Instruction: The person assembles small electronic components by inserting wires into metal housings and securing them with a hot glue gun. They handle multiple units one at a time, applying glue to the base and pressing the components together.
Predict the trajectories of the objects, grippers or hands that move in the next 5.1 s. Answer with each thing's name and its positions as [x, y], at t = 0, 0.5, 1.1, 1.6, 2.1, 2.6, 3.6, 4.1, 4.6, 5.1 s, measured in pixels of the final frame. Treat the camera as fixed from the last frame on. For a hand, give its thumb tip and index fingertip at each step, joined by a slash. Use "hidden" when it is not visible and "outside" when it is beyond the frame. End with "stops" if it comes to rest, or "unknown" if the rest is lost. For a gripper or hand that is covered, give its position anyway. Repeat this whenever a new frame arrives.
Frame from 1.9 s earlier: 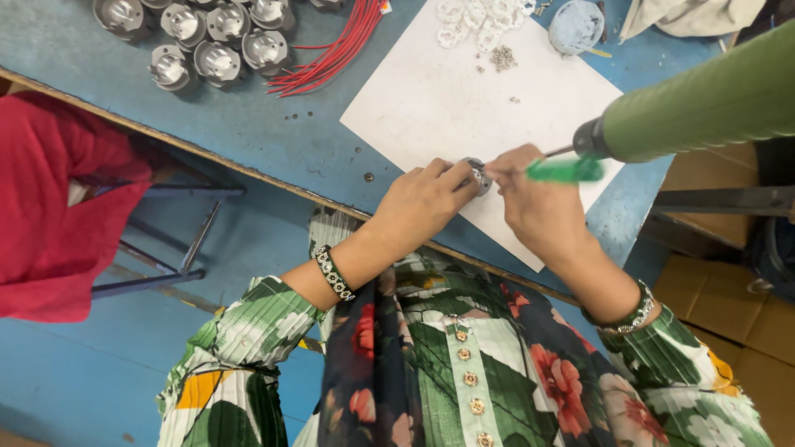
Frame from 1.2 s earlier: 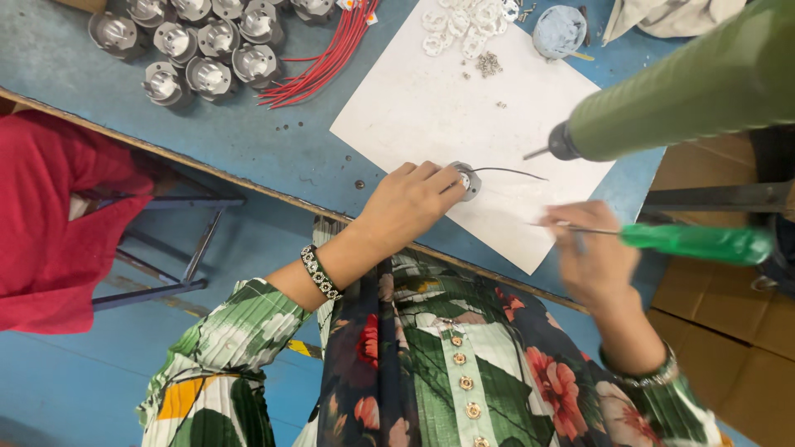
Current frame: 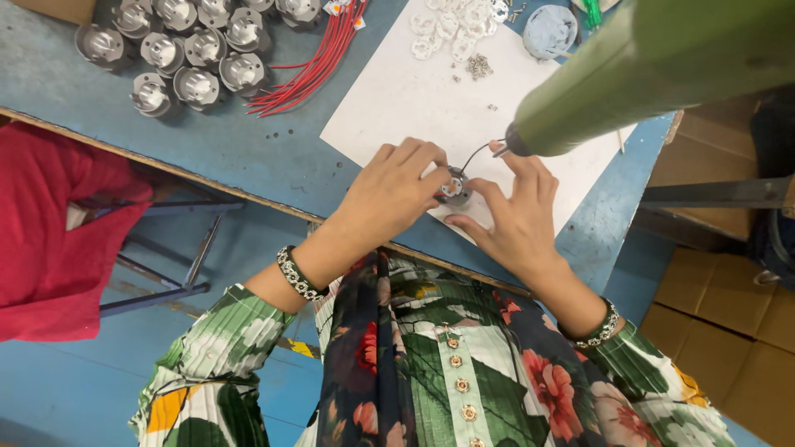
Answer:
left hand: [434, 208]/[443, 186] [444, 201]/[444, 186] [441, 197]/[442, 191] [438, 210]/[448, 193] [438, 203]/[450, 194] [444, 198]/[446, 189] [437, 197]/[438, 193] [436, 212]/[451, 197] [452, 209]/[452, 190] [441, 201]/[453, 196]

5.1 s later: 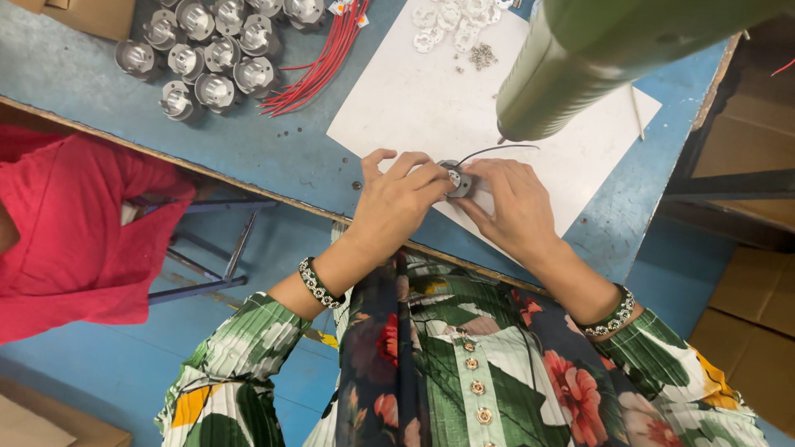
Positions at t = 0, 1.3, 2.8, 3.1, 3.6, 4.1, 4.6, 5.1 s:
left hand: [436, 192]/[449, 187] [432, 191]/[438, 178] [435, 189]/[441, 178] [431, 184]/[436, 182] [432, 186]/[438, 184] [425, 181]/[437, 179] [428, 183]/[430, 183] [426, 193]/[437, 188]
right hand: [457, 197]/[469, 168] [458, 201]/[459, 177] [458, 198]/[462, 174] [456, 198]/[457, 176] [455, 199]/[455, 175] [455, 200]/[456, 179] stops

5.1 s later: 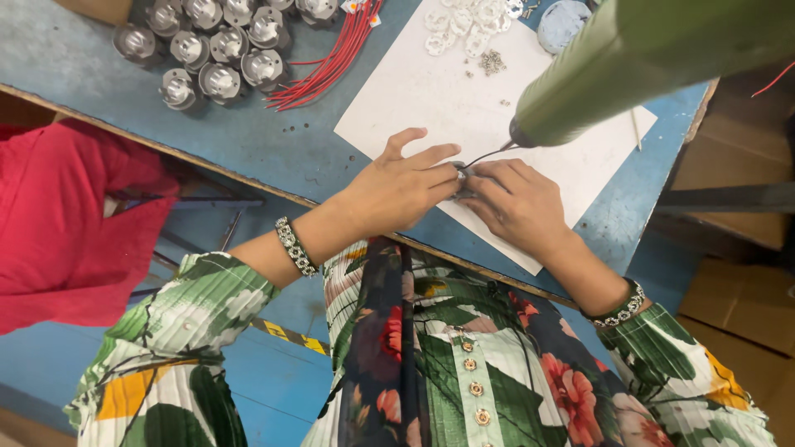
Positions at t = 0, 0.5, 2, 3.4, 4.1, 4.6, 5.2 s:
left hand: [438, 193]/[449, 189] [434, 195]/[449, 191] [433, 203]/[451, 182] [437, 186]/[446, 181] [429, 200]/[455, 163] [438, 187]/[449, 185] [432, 186]/[441, 185]
right hand: [465, 199]/[470, 184] [466, 198]/[478, 168] [464, 196]/[472, 168] [467, 198]/[472, 175] [466, 200]/[466, 178] [466, 195]/[483, 161] [463, 196]/[461, 172]

